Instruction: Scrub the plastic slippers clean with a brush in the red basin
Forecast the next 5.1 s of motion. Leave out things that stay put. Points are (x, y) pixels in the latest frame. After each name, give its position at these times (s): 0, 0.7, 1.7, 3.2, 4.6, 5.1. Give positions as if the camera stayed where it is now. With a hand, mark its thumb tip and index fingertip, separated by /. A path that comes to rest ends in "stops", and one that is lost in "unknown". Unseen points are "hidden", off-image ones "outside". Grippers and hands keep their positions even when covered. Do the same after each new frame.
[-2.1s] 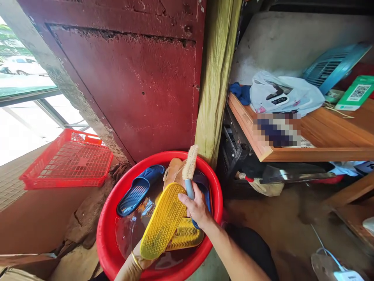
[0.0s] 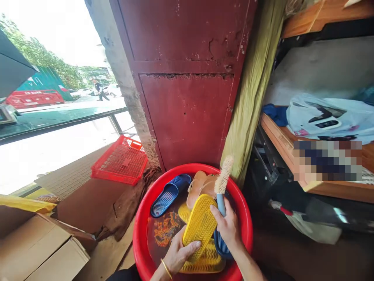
scrub brush with blue handle: (221, 190) hidden (238, 182) (189, 226) (192, 220) (181, 215)
yellow slipper with green insole: (200, 226) (186, 213) (221, 194) stops
yellow slipper with blue insole: (203, 260) (203, 260) (203, 260) (178, 232) (172, 226) (171, 225)
left hand: (202, 246)/(203, 231) (187, 225)/(182, 218) (227, 206)/(228, 206) (172, 220)/(171, 220) (152, 206)/(167, 205) unknown

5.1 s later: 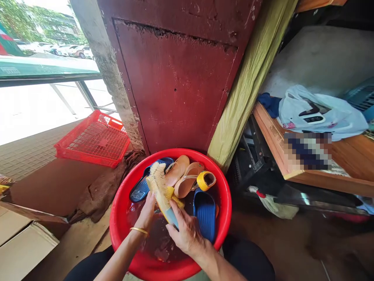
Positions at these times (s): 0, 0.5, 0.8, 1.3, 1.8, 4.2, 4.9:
scrub brush with blue handle: (163, 198) (167, 195) (173, 192) (175, 199) (181, 188) (204, 182) (191, 192)
yellow slipper with blue insole: (152, 208) (151, 207) (151, 206) (145, 200) hidden (171, 186) (190, 177)
yellow slipper with green insole: (174, 198) (174, 198) (174, 198) (174, 198) (174, 198) (174, 198) (165, 198)
right hand: (170, 227)/(171, 200) (179, 220)/(170, 204) (180, 212)/(175, 197) (185, 221)/(178, 211) (186, 213)/(180, 198) (212, 203)/(207, 187) (199, 214)/(193, 200)

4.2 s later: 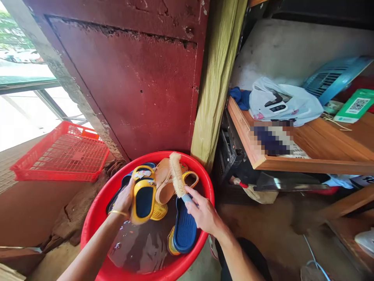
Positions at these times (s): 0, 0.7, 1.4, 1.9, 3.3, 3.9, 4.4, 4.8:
scrub brush with blue handle: (180, 183) (171, 196) (166, 202) (154, 200) (156, 219) (183, 188) (175, 190) (171, 194)
yellow slipper with blue insole: (143, 194) (163, 183) stops
yellow slipper with green insole: (159, 210) (143, 207) (124, 212) (134, 209) (126, 206) (145, 195) (150, 203) (150, 227)
left hand: (137, 180)/(143, 183) (140, 220)/(150, 208) (125, 209)/(131, 209) (125, 199)/(132, 205) (124, 197)/(134, 192) (137, 213)/(141, 205) (143, 210)/(144, 203) (155, 213)/(162, 209)
right hand: (189, 204)/(184, 189) (180, 217)/(174, 204) (172, 217)/(167, 204) (164, 224)/(157, 209) (155, 240)/(159, 216) (176, 194)/(186, 183) (170, 199)/(178, 186) (169, 209)/(172, 194)

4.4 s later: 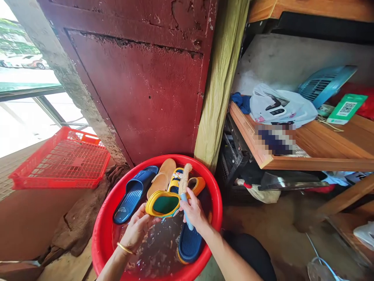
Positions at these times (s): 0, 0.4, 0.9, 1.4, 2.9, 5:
scrub brush with blue handle: (185, 192) (180, 196) (177, 193) (160, 224) (170, 234) (201, 171)
yellow slipper with green insole: (164, 205) (166, 228) (151, 209) (150, 201) (144, 201) (191, 195)
left hand: (156, 212)/(156, 205) (169, 215)/(173, 211) (149, 205)/(153, 205) (150, 200)/(152, 196) (138, 202)/(142, 197) (183, 185)/(183, 183)
right hand: (181, 201)/(186, 188) (180, 210)/(181, 196) (176, 213)/(178, 195) (170, 246)/(162, 224) (181, 257)/(167, 235) (203, 192)/(202, 177)

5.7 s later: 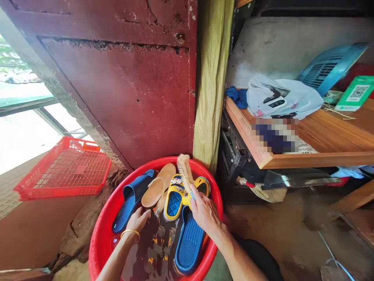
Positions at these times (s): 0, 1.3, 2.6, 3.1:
scrub brush with blue handle: (186, 176) (182, 181) (190, 187) (185, 189)
left hand: (151, 212)/(146, 211) (164, 209)/(159, 202) (153, 199)/(144, 191) (148, 202)/(142, 192)
right hand: (193, 199)/(191, 183) (190, 203)/(187, 186) (197, 210)/(192, 193) (193, 213)/(189, 196)

